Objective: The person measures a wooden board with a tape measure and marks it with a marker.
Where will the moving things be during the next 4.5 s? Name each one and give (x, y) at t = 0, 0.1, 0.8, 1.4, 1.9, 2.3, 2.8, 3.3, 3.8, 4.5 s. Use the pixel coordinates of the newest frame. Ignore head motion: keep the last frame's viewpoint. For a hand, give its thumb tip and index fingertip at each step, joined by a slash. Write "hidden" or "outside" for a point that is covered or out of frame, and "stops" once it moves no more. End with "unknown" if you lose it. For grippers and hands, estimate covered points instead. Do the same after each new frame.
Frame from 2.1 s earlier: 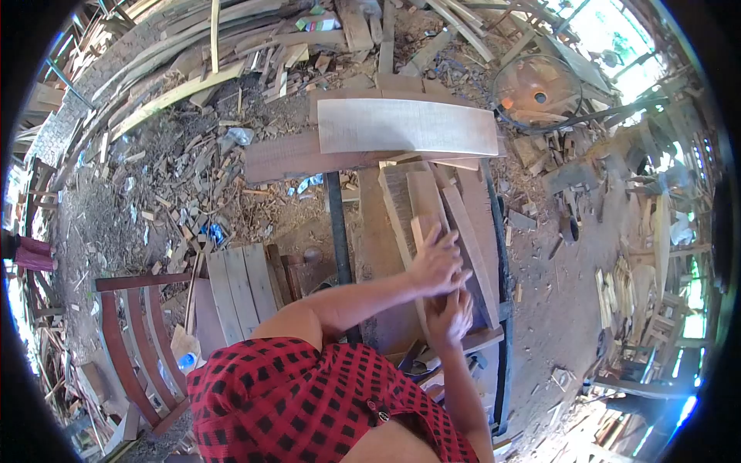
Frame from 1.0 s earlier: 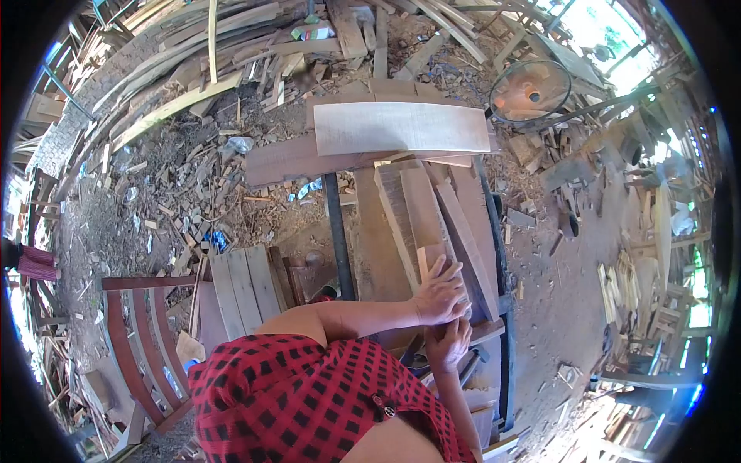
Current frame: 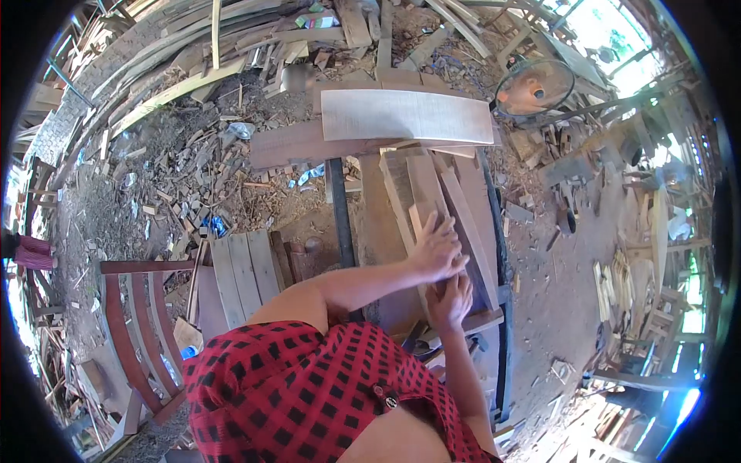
wooden sanding block: (432, 245) (435, 268) (413, 156) (448, 282) (431, 159) (434, 195) (443, 277) (420, 155) (435, 262) (421, 150)
left hand: (464, 258)/(453, 250) (466, 283)/(458, 275) (447, 164)/(435, 162) (477, 304)/(469, 292) (463, 170)/(450, 167) (468, 209)/(452, 204) (472, 298)/(461, 287) (451, 165)/(439, 163) (466, 280)/(456, 269) (452, 164)/(440, 164)
right hand: (431, 288)/(452, 271) (430, 306)/(457, 287) (420, 196)/(438, 173) (437, 321)/(460, 309) (431, 198)/(449, 179) (434, 238)/(456, 214) (433, 316)/(458, 299) (423, 197)/(440, 173) (427, 302)/(457, 278) (420, 193)/(442, 170)

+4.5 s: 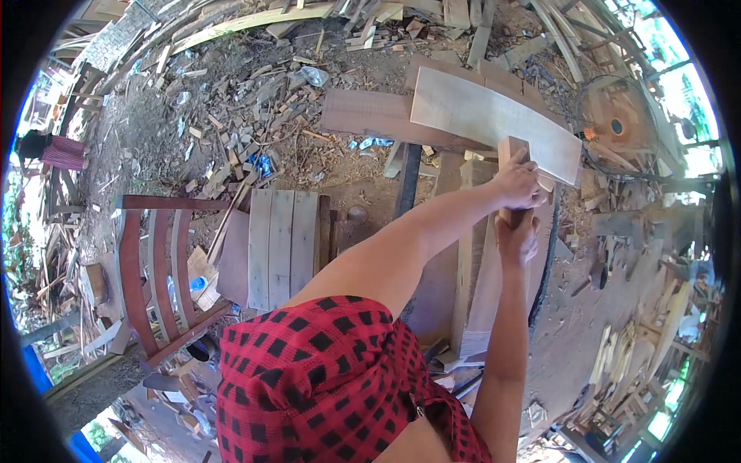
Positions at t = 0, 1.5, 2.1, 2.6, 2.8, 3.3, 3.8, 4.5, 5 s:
wooden sanding block: (515, 176) (505, 190) (483, 269) (503, 194) (492, 232) (499, 250) (515, 205) (512, 255) (514, 222)
left hand: (540, 204)/(527, 197) (532, 220)/(523, 205) (513, 304)/(509, 287) (534, 224)/(525, 208) (527, 269)/(521, 248) (524, 284)/(518, 270) (543, 233)/(530, 219) (534, 285)/(524, 269) (538, 248)/(527, 235)
right hand: (499, 221)/(528, 206) (492, 236)/(519, 221) (473, 306)/(502, 301) (496, 236)/(524, 223) (486, 274)/(513, 264) (485, 290)/(515, 277) (503, 247)/(525, 237) (496, 291)/(525, 281) (500, 264)/(524, 254)

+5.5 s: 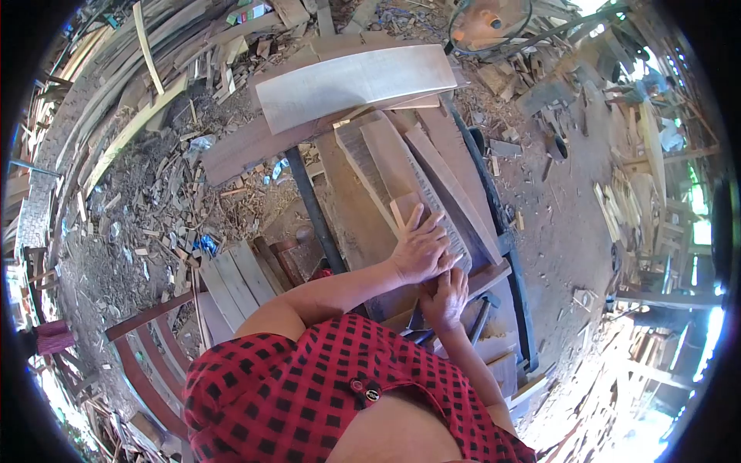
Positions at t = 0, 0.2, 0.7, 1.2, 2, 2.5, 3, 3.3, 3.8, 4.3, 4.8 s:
wooden sanding block: (417, 241) (390, 167) (403, 175) (474, 314) (497, 355) (495, 351) stops
narrow brown wooden plank: (396, 174) (396, 174) (396, 174) (396, 174) (400, 198) (400, 200) (396, 198) (396, 198) (396, 195) (403, 190) (395, 203)
left hand: (454, 256)/(444, 245) (430, 179)/(415, 176) (429, 171)/(416, 168) (483, 295)/(490, 283) (418, 261)/(450, 230) (417, 258)/(445, 231) (410, 249)/(439, 231) (416, 249)/(436, 234) (426, 243)/(443, 227) (439, 235)/(452, 232) (427, 270)/(459, 259)
right hand: (423, 282)/(444, 259) (401, 212)/(418, 187) (411, 214)/(424, 193) (450, 346)/(478, 327) (472, 374)/(499, 369) (471, 371)/(502, 364) stops

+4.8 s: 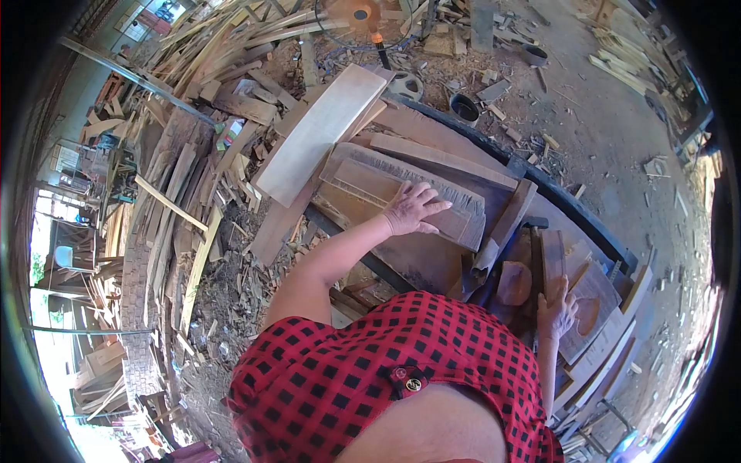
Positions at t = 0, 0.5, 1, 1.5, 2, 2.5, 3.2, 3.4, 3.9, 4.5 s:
wooden sanding block: (553, 265) (547, 245) (418, 221) (372, 189) (352, 175) (399, 210) (369, 193) (412, 215) (339, 167) (408, 212)
left hand: (434, 230)/(450, 204) (425, 224)/(408, 189) (431, 208)/(427, 194) (385, 178)/(385, 175) (361, 159)/(354, 159) (407, 193)/(397, 190) (374, 174)/(366, 175) (418, 196)/(408, 194) (346, 148)/(341, 150) (414, 193)/(402, 187)
right hand: (545, 300)/(568, 276) (547, 285)/(562, 261) (442, 249)/(439, 214) (398, 213)/(390, 182) (376, 195)/(366, 168) (427, 238)/(415, 204) (396, 214)/(381, 182) (440, 242)/(427, 209) (362, 181)/(348, 154) (430, 237)/(423, 205)

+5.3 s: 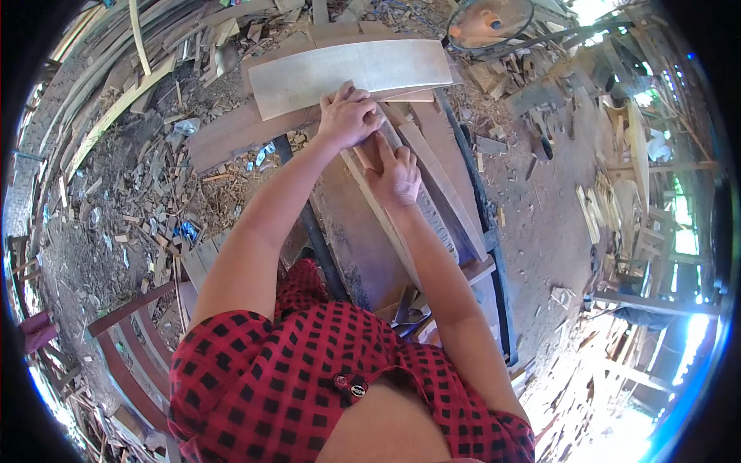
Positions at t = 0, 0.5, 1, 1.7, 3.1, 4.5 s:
wooden sanding block: (362, 137) (410, 238) (385, 160) (404, 224) (408, 254) (467, 325)
left hand: (381, 122)/(369, 117) (435, 239)/(428, 224) (409, 148)/(398, 139) (434, 221)/(427, 208) (439, 254)/(436, 240) (404, 256)/(428, 215)
right hand: (372, 171)/(382, 134) (417, 285)/(434, 255) (395, 196)/(408, 160) (418, 271)/(436, 240) (420, 298)/(440, 271) (460, 365)/(471, 364)

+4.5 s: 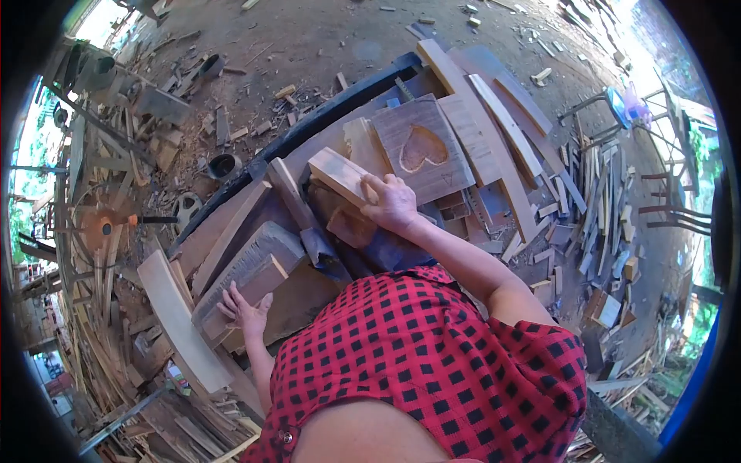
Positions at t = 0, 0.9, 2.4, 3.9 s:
wooden sanding block: (342, 176) (351, 164) stops
long steel ruler: hidden hidden (488, 204) (259, 254)
left hand: (269, 294)/(231, 283) (267, 300)/(229, 287) (268, 302)/(232, 287) (208, 383)/(215, 380)
right hand: (367, 206)/(368, 185) (358, 191)/(355, 167) (500, 216)/(503, 221) (334, 250)/(334, 248)

